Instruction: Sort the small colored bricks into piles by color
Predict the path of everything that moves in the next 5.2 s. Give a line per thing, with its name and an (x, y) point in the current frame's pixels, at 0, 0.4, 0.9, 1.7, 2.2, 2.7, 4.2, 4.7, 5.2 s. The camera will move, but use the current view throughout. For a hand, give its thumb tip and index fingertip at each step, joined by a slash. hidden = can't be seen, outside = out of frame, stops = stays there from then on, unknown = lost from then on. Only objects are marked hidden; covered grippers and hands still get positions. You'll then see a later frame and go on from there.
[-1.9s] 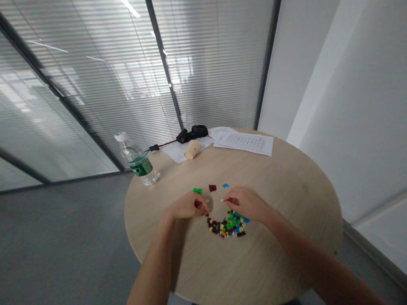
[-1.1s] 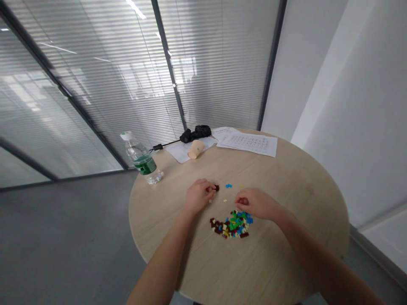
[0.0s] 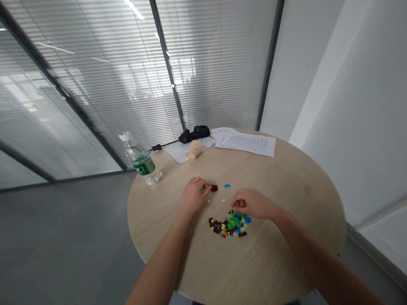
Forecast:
small cream brick: (232, 208) (232, 199) (225, 197) (223, 200) stops
small brown brick: hidden hidden hidden (230, 213) (230, 210) (227, 199) (213, 186) (214, 187) hidden
left hand: (209, 187)/(211, 187) (213, 189)/(214, 190) (216, 195)/(218, 197) (220, 200)/(219, 201) (216, 196)/(217, 199) (229, 197)/(229, 202) (212, 184)/(212, 182) (210, 183)/(211, 184) (216, 189)/(218, 190)
right hand: (236, 210)/(233, 210) (234, 202)/(233, 203) (229, 200)/(226, 201) (228, 201)/(227, 202) (235, 209)/(230, 211) (228, 200)/(228, 200) (234, 196)/(234, 199) (244, 206)/(239, 209) (239, 205)/(237, 208)

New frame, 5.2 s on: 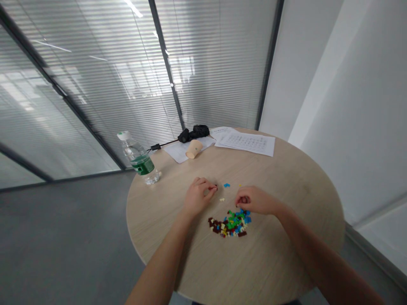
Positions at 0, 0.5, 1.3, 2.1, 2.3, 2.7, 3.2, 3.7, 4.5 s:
small brown brick: (237, 206) (227, 195) (225, 196) (212, 186) (212, 186) (212, 187) (212, 186) hidden hidden
left hand: (216, 189)/(217, 190) (227, 197)/(228, 199) (227, 196)/(228, 199) (210, 186)/(212, 186) (210, 186)/(211, 186) (210, 186)/(211, 186) stops
right hand: (239, 204)/(237, 208) (228, 196)/(227, 198) (226, 195)/(224, 198) (231, 191)/(227, 193) (231, 192)/(227, 193) (240, 191)/(237, 193) (251, 207)/(247, 207) (250, 206)/(247, 210) (246, 202)/(248, 206)

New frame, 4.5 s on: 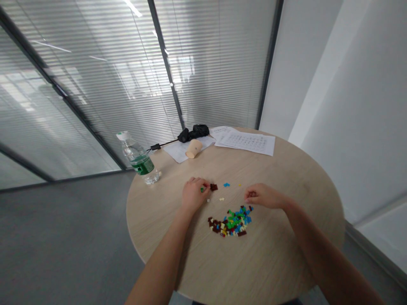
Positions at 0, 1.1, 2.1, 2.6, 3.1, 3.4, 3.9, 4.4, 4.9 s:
small blue brick: (245, 201) (229, 186) (228, 185) (228, 185) hidden hidden hidden hidden hidden
small green brick: hidden hidden hidden (229, 211) (226, 200) (224, 197) (196, 192) stops
left hand: (208, 188)/(209, 188) (218, 203)/(222, 206) (221, 203)/(219, 211) (221, 202)/(220, 209) (225, 203)/(224, 202) (220, 197)/(221, 198) (195, 190)/(195, 192) (195, 190)/(196, 191) (196, 188)/(196, 188)
right hand: (246, 202)/(248, 205) (233, 189)/(231, 191) (231, 210)/(228, 211) (231, 212)/(230, 214) (226, 200)/(226, 201) (226, 198)/(225, 199) (229, 197)/(225, 195) (232, 205)/(229, 205) (229, 212)/(228, 215)

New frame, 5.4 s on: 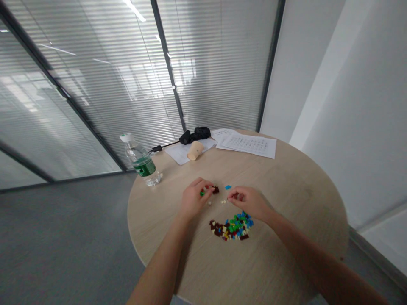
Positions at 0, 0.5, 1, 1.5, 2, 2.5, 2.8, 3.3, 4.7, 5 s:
small brown brick: (229, 199) (227, 199) (215, 190) (214, 190) (215, 190) hidden hidden hidden hidden hidden
small cream brick: hidden hidden hidden hidden hidden hidden hidden (225, 221) (225, 202) (224, 203)
left hand: (213, 188)/(213, 187) (228, 200)/(227, 201) (214, 190)/(214, 192) (213, 190)/(213, 190) (204, 187)/(206, 187) (207, 190)/(206, 190) (209, 192)/(210, 192) (206, 192)/(207, 193) (213, 204)/(218, 206) (213, 224)/(218, 225)
right hand: (229, 200)/(228, 202) (228, 198)/(229, 198) (230, 193)/(229, 192) (231, 194)/(229, 193) (231, 195)/(229, 197) (232, 210)/(230, 213) (227, 218)/(226, 220) (227, 221)/(227, 223) (228, 204)/(228, 206) (224, 224)/(225, 226)

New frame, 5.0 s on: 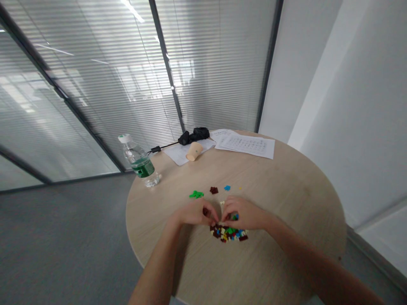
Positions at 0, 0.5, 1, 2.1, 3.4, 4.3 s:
small brown brick: (219, 225) (221, 224) (224, 202) (214, 190) hidden hidden
small brown brick: hidden hidden hidden hidden (220, 227) (224, 201)
left hand: (212, 225)/(218, 226) (217, 225)/(218, 227) (223, 204)/(222, 207) (213, 192)/(213, 191) (217, 197)/(217, 202) (223, 202)/(224, 204)
right hand: (223, 225)/(224, 227) (225, 225)/(226, 227) (226, 203)/(225, 206) (229, 198)/(226, 199) (222, 228)/(219, 229) (225, 201)/(226, 205)

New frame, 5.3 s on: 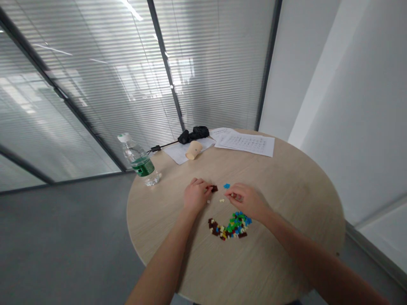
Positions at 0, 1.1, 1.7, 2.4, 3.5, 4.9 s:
small cream brick: (212, 221) (213, 219) (218, 212) (224, 201) stops
left hand: (211, 188)/(212, 187) (211, 184)/(211, 188) (215, 188)/(214, 192) (218, 200)/(219, 200) (222, 203)/(223, 201) (219, 200)/(221, 201)
right hand: (229, 197)/(225, 198) (217, 220)/(211, 222) (219, 212)/(219, 213) (227, 200)/(227, 203) stops

